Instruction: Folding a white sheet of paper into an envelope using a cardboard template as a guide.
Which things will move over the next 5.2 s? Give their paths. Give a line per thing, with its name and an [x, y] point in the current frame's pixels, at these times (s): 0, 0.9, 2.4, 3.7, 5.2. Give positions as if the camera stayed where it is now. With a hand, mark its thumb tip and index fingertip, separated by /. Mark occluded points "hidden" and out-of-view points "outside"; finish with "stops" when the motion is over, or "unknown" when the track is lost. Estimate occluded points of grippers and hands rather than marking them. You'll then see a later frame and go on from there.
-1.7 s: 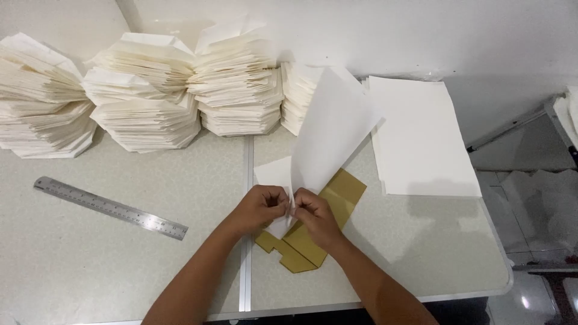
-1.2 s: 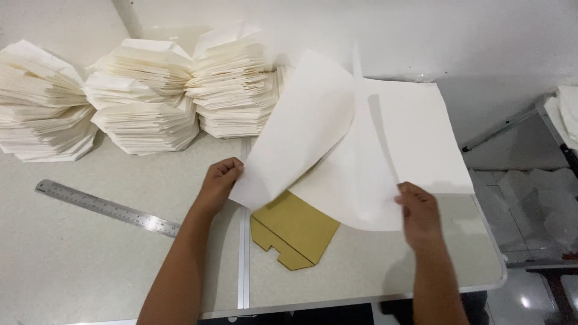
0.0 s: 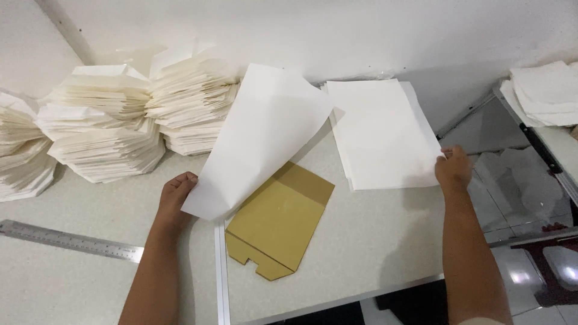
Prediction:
white paper sheet: [257, 137] [260, 136] [316, 190] [365, 227] [324, 217]
brown cardboard template: [280, 218] [280, 218] [280, 218] [270, 212] [269, 205]
left hand: [197, 179]/[195, 185] [199, 180]/[200, 184] [303, 274]/[296, 273] [266, 232]/[243, 193] [249, 214]/[242, 199]
right hand: [442, 158]/[443, 152] [434, 156]/[434, 150] [411, 146]/[367, 158] [431, 203]/[426, 203] [372, 196]/[379, 191]

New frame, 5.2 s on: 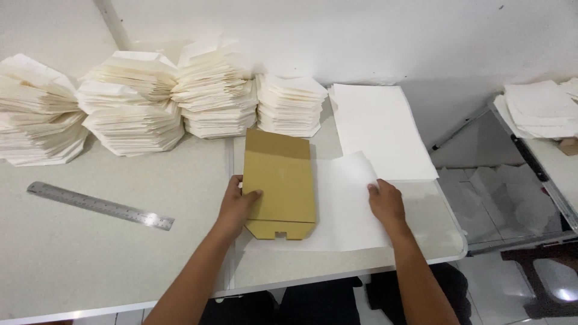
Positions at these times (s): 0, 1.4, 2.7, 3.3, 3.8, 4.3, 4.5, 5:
white paper sheet: [327, 204] [318, 207] [275, 251] stops
left hand: [261, 191]/[254, 179] [258, 196]/[250, 184] [271, 212]/[246, 183] [261, 237]/[245, 189] [258, 238]/[245, 191] stops
right hand: [372, 186]/[378, 183] [341, 191]/[343, 191] [315, 199]/[315, 188] [322, 209]/[314, 189] stops

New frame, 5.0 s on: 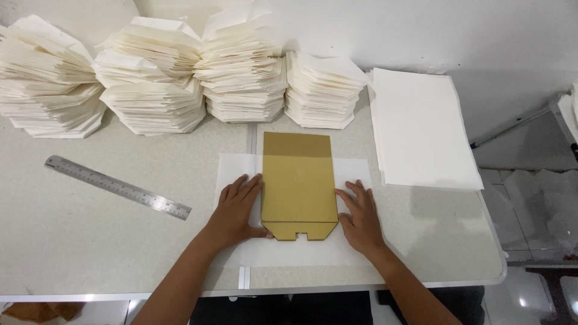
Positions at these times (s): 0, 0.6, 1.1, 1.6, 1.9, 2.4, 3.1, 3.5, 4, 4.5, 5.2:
white paper sheet: [292, 253] [293, 255] [292, 254] [292, 253] [293, 253] [293, 254] [253, 211] [250, 210] [253, 211] [260, 212] [262, 211]
brown cardboard template: [299, 185] [299, 188] [299, 188] [301, 188] [313, 191] [320, 194] [325, 194] stops
left hand: [272, 237]/[264, 184] [270, 240]/[264, 187] [270, 238]/[264, 186] [272, 239]/[264, 186] [272, 238]/[266, 186] [256, 210]/[219, 174] [257, 196]/[220, 173] [253, 199]/[212, 170] [266, 193]/[224, 173] [278, 226]/[256, 205] [231, 243]/[260, 202]
right hand: [344, 213]/[336, 190] [345, 217]/[337, 194] [345, 203]/[335, 188] stops

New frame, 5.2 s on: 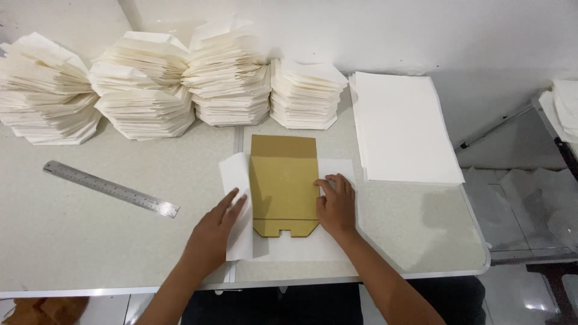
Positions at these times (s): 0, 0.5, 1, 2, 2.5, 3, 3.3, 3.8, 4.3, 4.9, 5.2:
white paper sheet: [246, 208] [277, 201] [283, 206] stops
left hand: [216, 239]/[243, 198] [292, 204]/[265, 178] [300, 219]/[275, 183] [300, 216]/[277, 183] [300, 217]/[279, 184] [298, 242]/[281, 189] [295, 237]/[282, 190] [294, 237]/[284, 191] [292, 236]/[282, 209] [288, 232]/[281, 209] [278, 216]/[279, 207]
right hand: [326, 198]/[316, 184] [325, 197]/[315, 186] [308, 213]/[308, 189] [295, 237]/[302, 195] [295, 234]/[304, 195] [300, 239]/[305, 197] [306, 238]/[307, 200] stops

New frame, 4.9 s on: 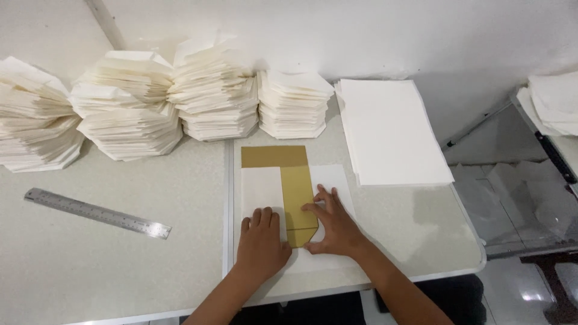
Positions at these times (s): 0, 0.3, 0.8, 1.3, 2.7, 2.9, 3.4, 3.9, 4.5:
left hand: [286, 244]/[277, 220] [275, 229]/[275, 219] [288, 210]/[261, 172] [289, 212]/[265, 172] [304, 244]/[282, 204] [304, 242]/[282, 203] [304, 243]/[282, 203] [303, 243]/[279, 204] [282, 236]/[279, 204]
right hand: [304, 250]/[302, 210] [305, 248]/[304, 210] [304, 248]/[304, 211] [302, 247]/[301, 207] [299, 247]/[300, 208] [308, 230]/[314, 195] [316, 215]/[346, 183] [320, 185]/[317, 158] [277, 197]/[268, 179]

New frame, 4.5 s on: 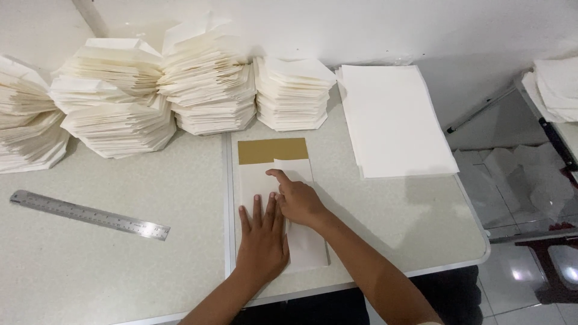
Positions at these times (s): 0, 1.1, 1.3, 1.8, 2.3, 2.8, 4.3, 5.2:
left hand: [285, 234]/[281, 201] [273, 231]/[274, 201] [275, 232]/[275, 201] [287, 231]/[278, 201] [281, 210]/[277, 186] [287, 194]/[281, 173] [287, 195]/[282, 171] [287, 195]/[291, 172]
right hand: [278, 194]/[268, 175] [275, 201]/[266, 182] [277, 204]/[267, 183] [281, 203]/[270, 185] [289, 198]/[277, 182] [291, 185]/[281, 172] [308, 214]/[300, 203] [309, 231]/[309, 206]

